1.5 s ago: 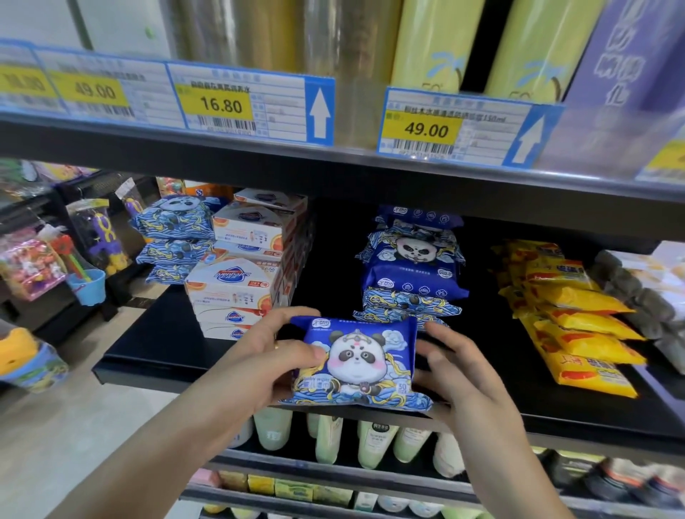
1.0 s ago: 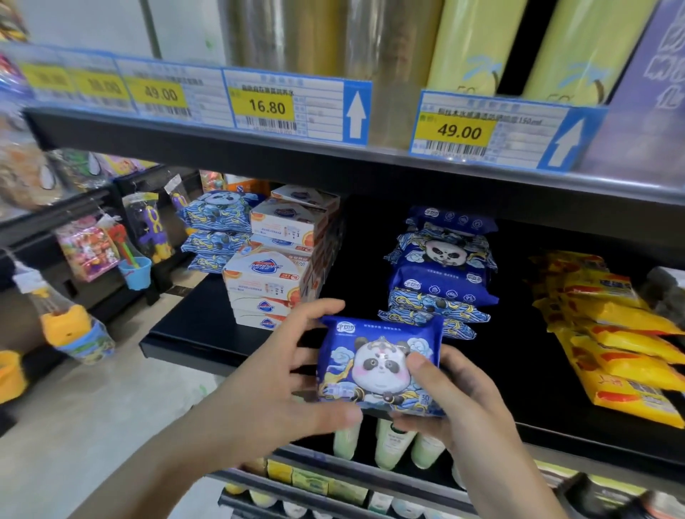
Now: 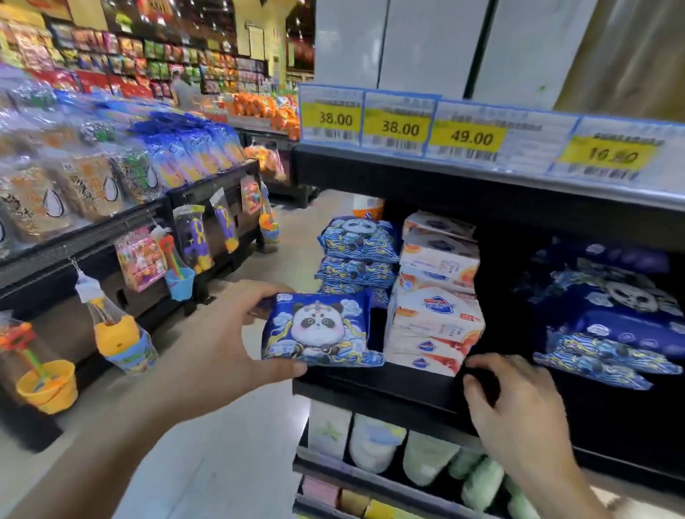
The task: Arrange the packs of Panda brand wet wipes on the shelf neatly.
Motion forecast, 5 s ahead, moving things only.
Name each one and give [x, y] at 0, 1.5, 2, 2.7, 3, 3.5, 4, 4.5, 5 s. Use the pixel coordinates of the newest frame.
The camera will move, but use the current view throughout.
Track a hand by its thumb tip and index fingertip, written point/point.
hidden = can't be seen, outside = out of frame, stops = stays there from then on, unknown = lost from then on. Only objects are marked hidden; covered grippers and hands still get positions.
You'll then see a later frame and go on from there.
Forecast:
blue panda wet wipes pack: [319, 330] [341, 321] stops
blue panda wet wipes pack: [621, 310] [621, 310] [621, 310] [621, 310] [624, 310] [627, 368] [583, 371] [620, 400] [617, 412]
left hand: [304, 374]/[296, 297] [323, 344]/[313, 291] [453, 407]/[463, 356] [584, 441]/[552, 408] [572, 424]/[565, 407] [642, 378]/[599, 364] [578, 395]/[563, 346] [586, 424]/[604, 370] [585, 423]/[607, 380]
right hand: [472, 389]/[471, 372] [476, 381]/[472, 375] [544, 393]/[540, 376] [646, 352]/[658, 296] [656, 338]/[664, 296] [680, 417]/[682, 370] outside outside/[611, 395] [660, 392]/[601, 410]

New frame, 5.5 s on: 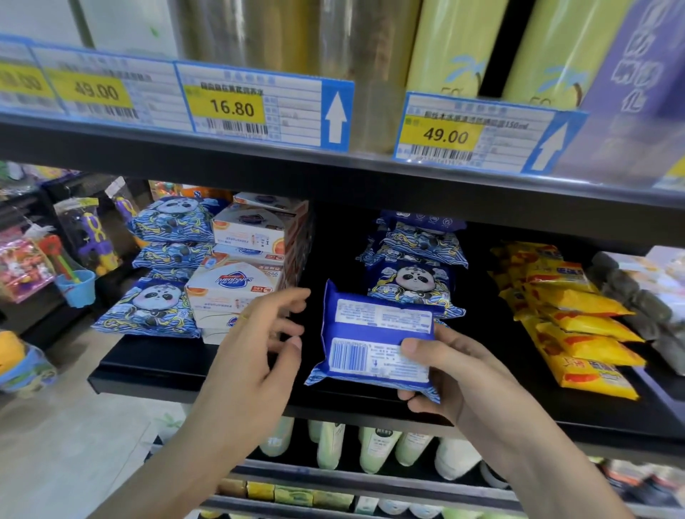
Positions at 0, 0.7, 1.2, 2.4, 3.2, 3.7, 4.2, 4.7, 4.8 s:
blue panda wet wipes pack: [377, 345] [372, 352] [361, 365] [323, 383] [110, 297] [162, 276] [152, 274] stops
left hand: [293, 338]/[311, 294] [291, 303]/[302, 304] [335, 353]/[348, 341] [313, 447]/[297, 335] [75, 333]/[84, 254] [138, 298]/[138, 239] [128, 306]/[119, 236] [135, 340]/[129, 287] [190, 361]/[194, 312]
right hand: [402, 353]/[391, 337] [389, 384]/[402, 336] [377, 398]/[399, 312] [355, 377]/[341, 357] [300, 354]/[294, 345] [299, 355]/[291, 346] [303, 355]/[294, 345] [302, 341]/[290, 332] [321, 339]/[313, 327]

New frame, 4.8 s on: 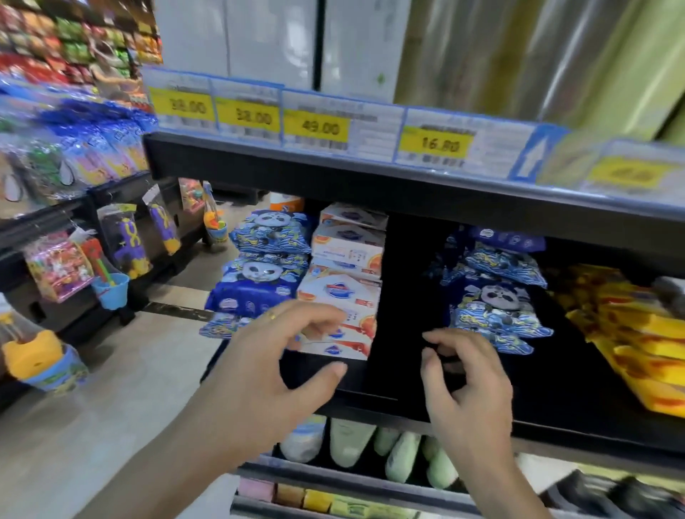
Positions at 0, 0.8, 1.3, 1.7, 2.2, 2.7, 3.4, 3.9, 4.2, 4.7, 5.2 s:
blue panda wet wipes pack: [498, 307] [495, 308] [492, 354] [473, 356] [490, 379] [485, 391] [496, 377] [475, 395] [472, 399] [482, 386] [511, 397]
left hand: [340, 369]/[350, 324] [454, 394]/[446, 370] [497, 349]/[480, 348] [473, 375]/[453, 341] [465, 395]/[479, 346] [449, 407]/[483, 348] [420, 340]/[430, 380] [424, 341]/[408, 340] [426, 379]/[418, 385] [469, 386]/[450, 341] [506, 431]/[487, 333]
right hand: [429, 354]/[424, 341] [511, 334]/[511, 301] [514, 390]/[516, 350] [555, 393]/[576, 332] [561, 335]/[491, 374] [525, 391]/[485, 395] [533, 420]/[506, 362] [520, 437]/[530, 387] [500, 434]/[518, 377] [551, 373]/[516, 357] [536, 389]/[515, 371]

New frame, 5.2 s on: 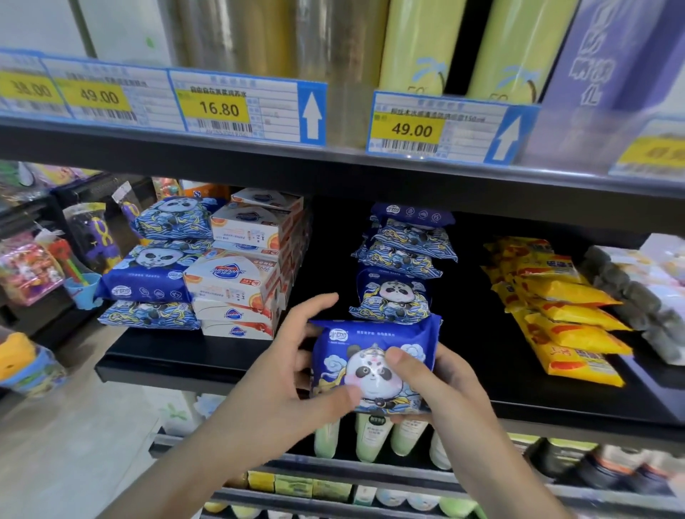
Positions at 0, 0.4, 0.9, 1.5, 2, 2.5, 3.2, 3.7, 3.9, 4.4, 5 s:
blue panda wet wipes pack: [374, 364] [377, 372] [252, 362] [89, 272] [153, 237] [151, 242] [144, 243] stops
blue panda wet wipes pack: [394, 297] [394, 297] [394, 297] [394, 297] [394, 297] [394, 297] [394, 297] [394, 297] [394, 297] [395, 303] [371, 324]
left hand: [359, 397]/[343, 303] [374, 430]/[361, 331] [236, 420]/[223, 325] [67, 318]/[75, 239] [137, 254]/[132, 206] [139, 261]/[125, 197] [108, 324]/[94, 266] [321, 369]/[325, 327] [357, 357]/[360, 330] [349, 341]/[352, 329] [359, 321]/[361, 319]
right hand: [392, 355]/[382, 339] [397, 354]/[383, 345] [353, 317]/[330, 329] [323, 344]/[325, 335] [326, 346]/[327, 337] [327, 347]/[327, 337] [327, 345]/[326, 333] [400, 330]/[415, 293] [399, 332]/[409, 287] [414, 326]/[411, 300] [397, 356]/[396, 324]

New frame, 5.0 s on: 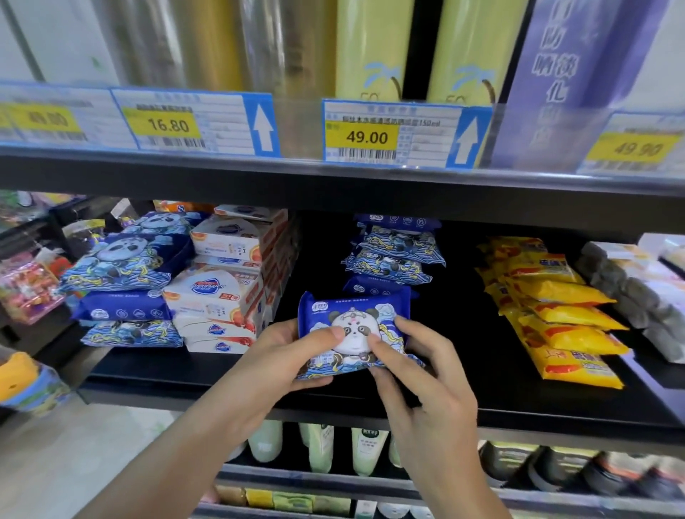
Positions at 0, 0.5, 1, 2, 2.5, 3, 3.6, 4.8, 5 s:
blue panda wet wipes pack: [353, 335] [339, 329] [338, 342] [337, 344] [335, 329] [337, 360] [332, 352] [454, 325] [456, 334]
left hand: [340, 332]/[344, 329] [332, 347]/[324, 311] [323, 369]/[321, 324] [285, 346]/[297, 310] [292, 303]/[307, 330] [302, 330]/[305, 353] [332, 359]/[331, 342] [345, 358]/[349, 332] [342, 360]/[345, 338]
right hand: [380, 367]/[377, 334] [419, 324]/[426, 306] [404, 301]/[352, 345] [372, 371]/[368, 345] [376, 379]/[376, 324] [373, 397]/[370, 349] [410, 355]/[401, 330] [460, 350]/[444, 288] [447, 292]/[450, 246]

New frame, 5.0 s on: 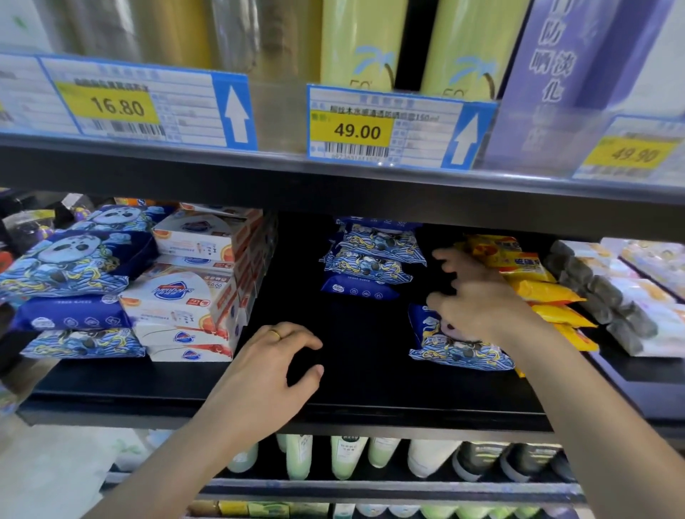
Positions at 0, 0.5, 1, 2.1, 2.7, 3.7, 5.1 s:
blue panda wet wipes pack: [378, 224] [378, 224] [372, 222] [343, 262] [310, 328] [336, 356] [363, 332]
left hand: [322, 365]/[325, 342] [321, 367]/[323, 345] [320, 366]/[323, 346] [302, 323]/[308, 319] [297, 326]/[301, 317] [298, 383]/[311, 329] [284, 314]/[309, 340]
right hand: [429, 293]/[431, 245] [378, 253]/[408, 224] [395, 226]/[409, 232] [375, 287]/[380, 251] [354, 363]/[343, 325] [363, 303]/[330, 349] [382, 362]/[384, 313]

